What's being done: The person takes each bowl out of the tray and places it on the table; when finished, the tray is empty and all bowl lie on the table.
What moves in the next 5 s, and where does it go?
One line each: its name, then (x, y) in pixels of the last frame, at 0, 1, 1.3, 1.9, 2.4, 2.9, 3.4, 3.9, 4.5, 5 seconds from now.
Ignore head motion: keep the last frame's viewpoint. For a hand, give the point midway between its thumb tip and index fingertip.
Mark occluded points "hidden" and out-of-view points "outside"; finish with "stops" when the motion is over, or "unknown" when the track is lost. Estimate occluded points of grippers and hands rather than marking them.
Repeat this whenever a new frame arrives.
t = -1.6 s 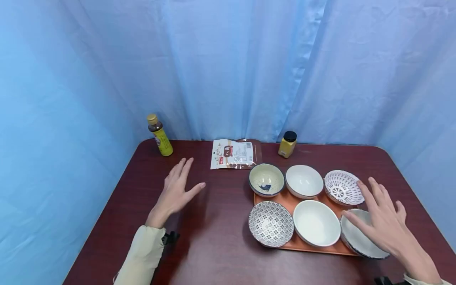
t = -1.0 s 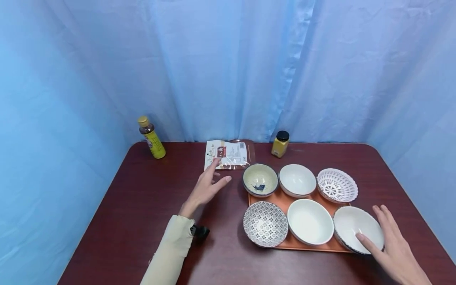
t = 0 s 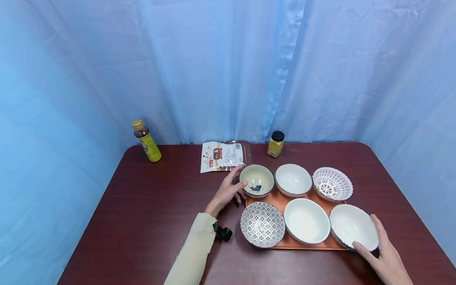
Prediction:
cream bowl with blue motif: (256, 181) (256, 181) (255, 178) (243, 177) (229, 177) (216, 179) stops
left hand: (248, 173) (248, 175) (246, 172) (235, 171) (220, 172) (209, 175) (208, 175) (206, 172) (217, 172) (245, 191)

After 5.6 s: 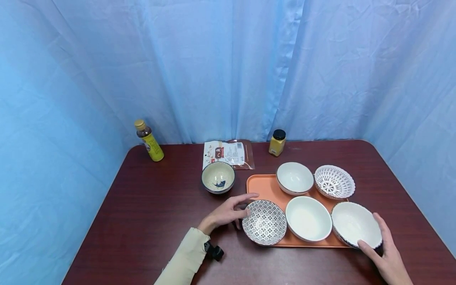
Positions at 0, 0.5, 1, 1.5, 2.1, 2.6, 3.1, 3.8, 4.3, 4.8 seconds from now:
black-and-white patterned bowl: (264, 222) (264, 222) (265, 223) (263, 221) (248, 202) (220, 184) (188, 175) (181, 180) stops
left hand: (258, 203) (260, 207) (259, 208) (257, 205) (240, 189) (213, 174) (181, 169) (174, 175) stops

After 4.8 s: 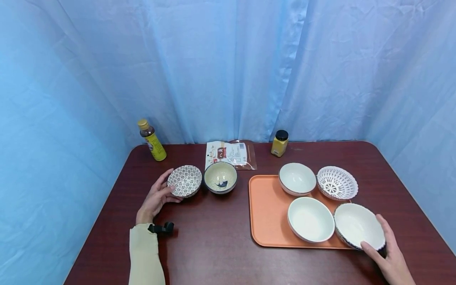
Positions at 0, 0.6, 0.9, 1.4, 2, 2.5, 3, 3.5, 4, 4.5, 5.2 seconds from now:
small white bowl with thin dark rim: (298, 180) (298, 180) (298, 180) (298, 180) (298, 180) (298, 180) (298, 180) (298, 180) (297, 180) (295, 180) (285, 177)
left hand: (179, 176) (164, 169) (165, 165) (208, 166) (255, 175) (276, 175) (286, 174) (288, 172) (289, 172) (286, 173) (276, 171)

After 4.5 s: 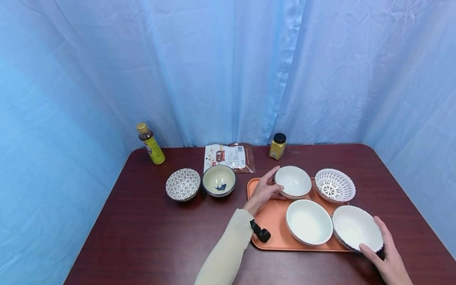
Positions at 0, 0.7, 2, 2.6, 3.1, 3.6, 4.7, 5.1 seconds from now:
small white bowl with thin dark rim: (293, 182) (283, 179) (235, 168) (207, 167) (178, 168) (152, 172) (149, 185) (149, 184)
left hand: (284, 175) (274, 173) (226, 164) (197, 164) (170, 166) (146, 171) (142, 184) (143, 184)

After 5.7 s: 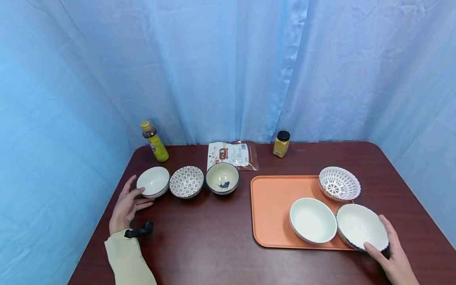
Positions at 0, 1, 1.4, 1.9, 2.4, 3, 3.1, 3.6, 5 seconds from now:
plain white bowl: (313, 220) (313, 220) (313, 220) (313, 220) (313, 220) (313, 220) (313, 220) (313, 219) (266, 212)
left hand: (144, 180) (161, 159) (210, 164) (262, 185) (293, 202) (304, 210) (304, 210) (303, 211) (256, 204)

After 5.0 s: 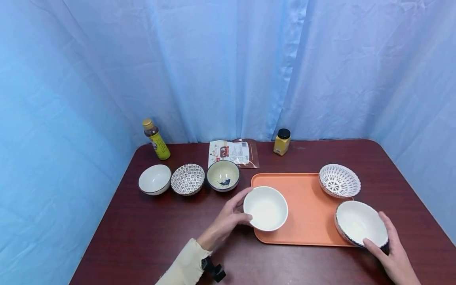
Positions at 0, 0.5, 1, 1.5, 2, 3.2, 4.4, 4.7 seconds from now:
plain white bowl: (266, 209) (239, 212) (224, 212) (221, 212) stops
left hand: (256, 201) (230, 204) (216, 205) (213, 204) (213, 203) (262, 181) (324, 178) (328, 177)

